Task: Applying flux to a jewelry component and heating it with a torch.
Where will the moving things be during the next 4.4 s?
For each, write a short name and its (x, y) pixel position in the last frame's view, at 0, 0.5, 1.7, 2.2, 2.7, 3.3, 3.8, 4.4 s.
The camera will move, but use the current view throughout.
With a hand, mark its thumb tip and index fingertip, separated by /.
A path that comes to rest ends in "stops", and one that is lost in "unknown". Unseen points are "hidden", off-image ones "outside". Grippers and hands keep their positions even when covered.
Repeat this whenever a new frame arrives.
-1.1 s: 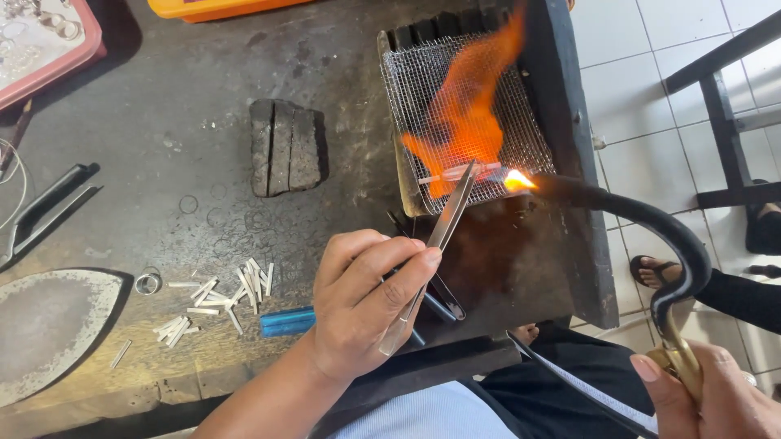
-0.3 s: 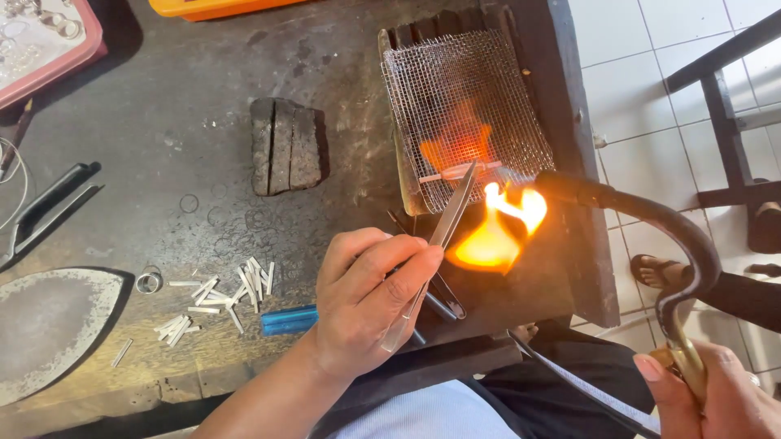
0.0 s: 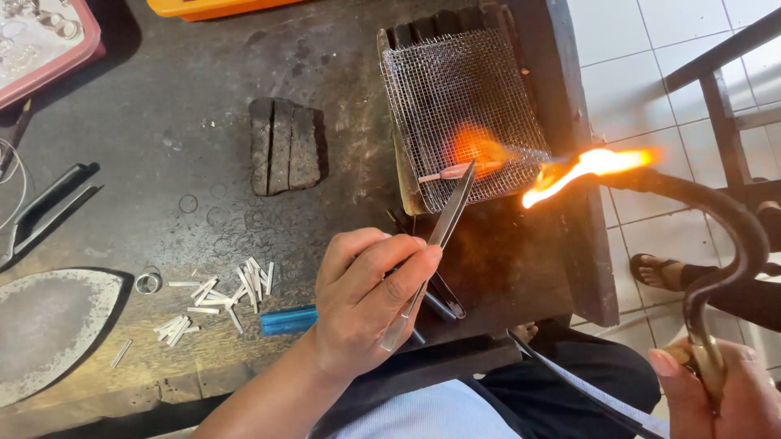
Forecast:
gas torch with curved black neck and brass handle: (752, 250) (728, 251) (648, 262) (641, 259) (651, 256) (647, 254) (626, 259) (640, 259)
long steel tweezers: (434, 248) (432, 247) (325, 288) (306, 280) (307, 276) (310, 272) (309, 271) (318, 271)
left hand: (430, 260)/(435, 252) (430, 260)/(436, 253) (327, 305)/(324, 283) (305, 294)/(300, 282) (308, 287)/(301, 276) (312, 280)/(301, 274) (311, 284)/(304, 273) (318, 284)/(311, 276)
right hand: (658, 351)/(676, 359) (655, 354)/(668, 355) (616, 376)/(640, 374) (614, 377)/(653, 364) (616, 371)/(652, 368) (607, 371)/(643, 370) (596, 369)/(631, 370) (602, 374)/(630, 389)

